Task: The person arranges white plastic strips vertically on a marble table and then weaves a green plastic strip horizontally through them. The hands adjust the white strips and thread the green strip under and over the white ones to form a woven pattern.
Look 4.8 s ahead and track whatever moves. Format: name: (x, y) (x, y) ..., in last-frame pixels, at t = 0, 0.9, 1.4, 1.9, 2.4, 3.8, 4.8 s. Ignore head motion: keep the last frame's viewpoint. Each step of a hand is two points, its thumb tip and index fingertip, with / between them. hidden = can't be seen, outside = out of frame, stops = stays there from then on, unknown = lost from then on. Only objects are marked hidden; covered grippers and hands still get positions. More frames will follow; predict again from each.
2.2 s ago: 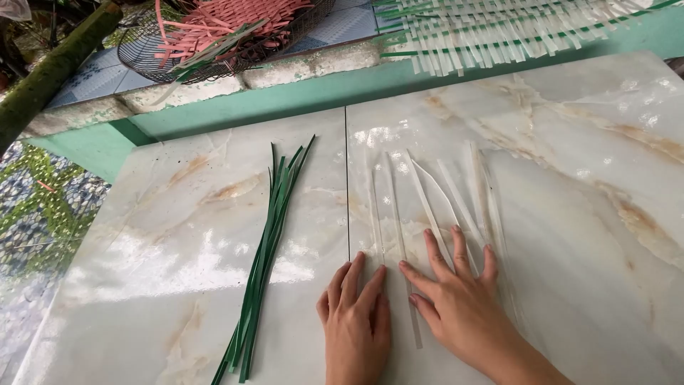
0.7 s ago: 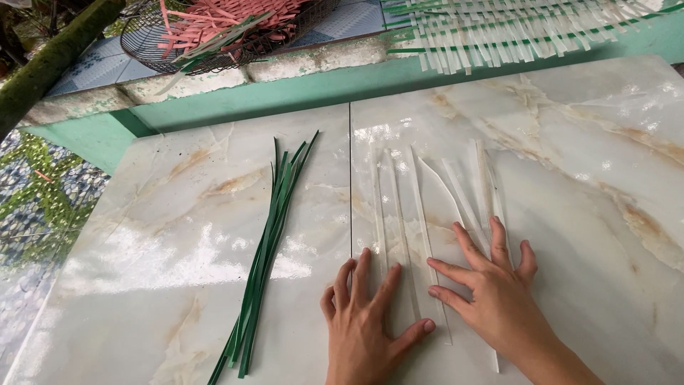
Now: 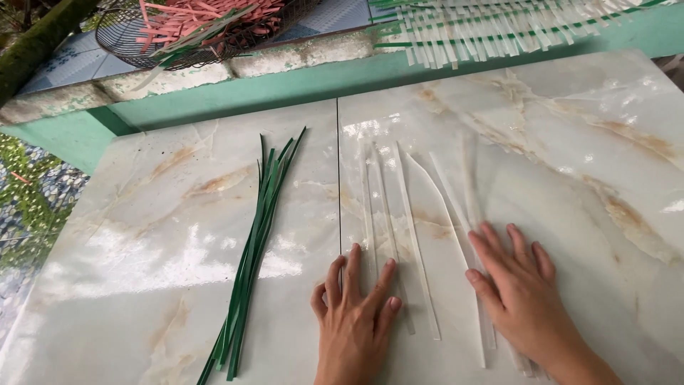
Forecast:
translucent white plastic strip: (463, 253) (461, 242) (433, 232) stops
yellowish white plastic strip: (479, 241) (527, 226) (523, 226) (523, 228) (523, 228) (563, 228) (538, 238)
translucent white plastic strip: (476, 248) (520, 235) (517, 233) (517, 234) (517, 234) (558, 229) (548, 228)
translucent white plastic strip: (488, 246) (535, 231) (535, 232) (534, 232) (534, 232) (574, 230) (562, 241)
left hand: (394, 299)/(392, 266) (390, 295)/(389, 267) (385, 293)/(388, 265) (385, 292)/(387, 264) (385, 292)/(387, 264) (380, 289)/(384, 262) (377, 288)/(383, 268)
right hand: (474, 276)/(471, 237) (467, 267)/(454, 237) (444, 259)/(428, 229) (445, 259)/(433, 226) (440, 263)/(432, 230) (568, 233)/(577, 233) (536, 244)/(541, 247)

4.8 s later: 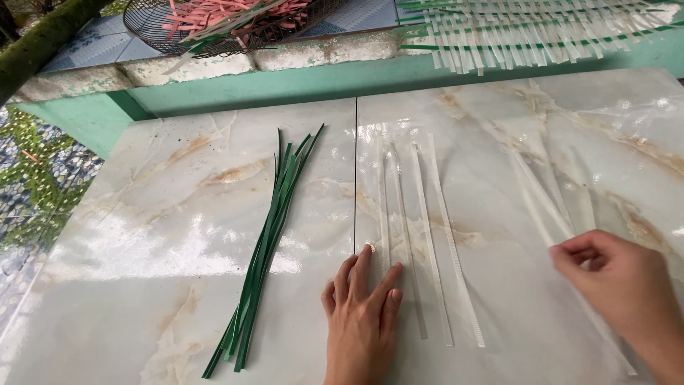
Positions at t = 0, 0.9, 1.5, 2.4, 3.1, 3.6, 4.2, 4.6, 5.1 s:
yellowish white plastic strip: (559, 251) (482, 240) stops
right hand: (556, 257)/(561, 260) (495, 262)/(478, 231) (493, 261)/(477, 232) (493, 257)/(478, 228) (453, 231)/(487, 184) (447, 231)/(487, 182) (450, 229)/(490, 180) (474, 227)/(496, 183) (479, 226)/(469, 210)

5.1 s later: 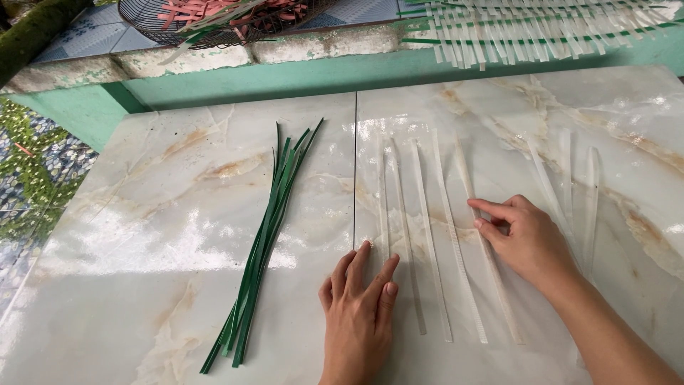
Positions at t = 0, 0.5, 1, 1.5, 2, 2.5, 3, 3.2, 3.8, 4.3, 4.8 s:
translucent white plastic strip: (570, 230) (570, 230) (570, 230) (586, 240) (628, 212) (532, 236) (526, 235) (525, 235) stops
translucent white plastic strip: (571, 241) (571, 241) (571, 241) (589, 237) (569, 237) stops
translucent white plastic strip: (589, 253) (589, 253) (589, 253) (612, 257) stops
right hand: (480, 222)/(469, 205) (482, 221)/(473, 200) (607, 221)/(601, 213) (586, 242)/(594, 248) (629, 208)/(628, 206) (546, 214)/(548, 221) (519, 248)/(512, 232) (528, 243)/(520, 215) (528, 252)/(515, 229) (525, 250)/(511, 226) (544, 237)/(531, 204)

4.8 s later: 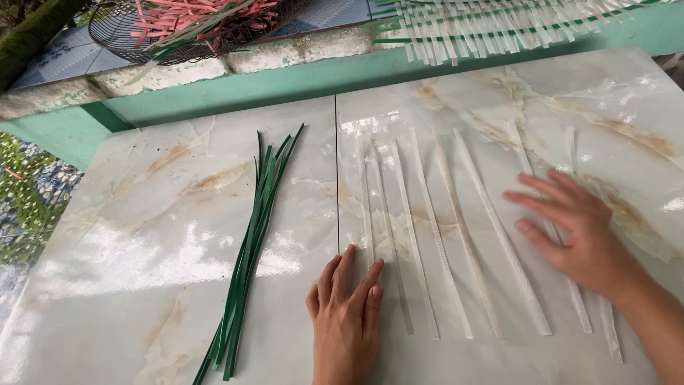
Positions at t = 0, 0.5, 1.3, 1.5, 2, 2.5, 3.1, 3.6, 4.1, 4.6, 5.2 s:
left hand: (374, 289)/(382, 263) (374, 288)/(382, 264) (375, 289)/(384, 266) (375, 289)/(383, 264) (376, 288)/(379, 258) (397, 221)/(373, 193) (378, 213)/(364, 187) (378, 214)/(362, 189) (376, 213)/(365, 188) (377, 213)/(368, 187) (298, 232)/(326, 250)
right hand: (522, 228)/(508, 196) (549, 248)/(542, 210) (526, 282)/(505, 253) (541, 261)/(533, 220) (559, 231)/(546, 215) (559, 230)/(544, 217) (559, 230)/(550, 216) (559, 234)/(552, 224) (552, 234)/(548, 224) (549, 235)/(545, 222) (664, 201)/(677, 262)

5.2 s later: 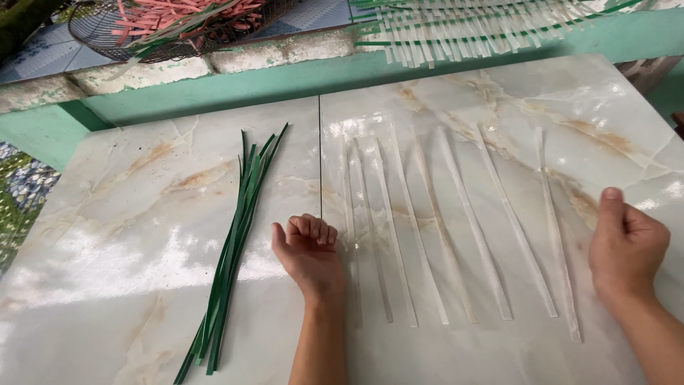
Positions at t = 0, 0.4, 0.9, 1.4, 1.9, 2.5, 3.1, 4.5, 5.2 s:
translucent white plastic strip: (556, 232) (556, 232) (556, 232) (553, 232) (547, 229) (536, 226) (551, 219) (564, 219) (560, 217)
left hand: (278, 224)/(306, 241) (264, 230)/(303, 249) (249, 240)/(305, 253) (316, 226)/(323, 245) (383, 224)/(390, 241) (314, 221)/(308, 204) (304, 222)/(305, 203) (302, 219)/(309, 199) (301, 219)/(310, 199)
right hand: (613, 191)/(624, 246) (664, 193)/(638, 236) (624, 189)/(609, 226) (539, 213)/(539, 205) (545, 210)/(550, 194) (533, 216)/(530, 201) (544, 214)/(533, 196) (562, 216)/(552, 196) (562, 219)/(550, 198)

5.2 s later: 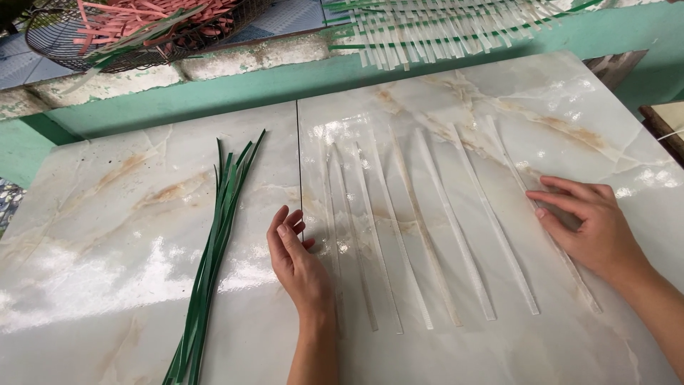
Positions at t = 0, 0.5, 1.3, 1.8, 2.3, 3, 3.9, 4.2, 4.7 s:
left hand: (280, 231)/(289, 208) (280, 230)/(289, 207) (279, 231)/(289, 208) (279, 230)/(289, 207) (277, 232)/(288, 207) (275, 233)/(287, 208) (291, 252)/(272, 219) (294, 246)/(306, 230) (295, 244)/(308, 234)
right hand: (541, 216)/(529, 196) (539, 213)/(529, 195) (540, 212)/(529, 194) (539, 213)/(528, 195) (598, 191)/(584, 194) (582, 189)/(597, 227) (560, 196)/(568, 199) (561, 197)/(581, 189) (561, 198)/(570, 197)

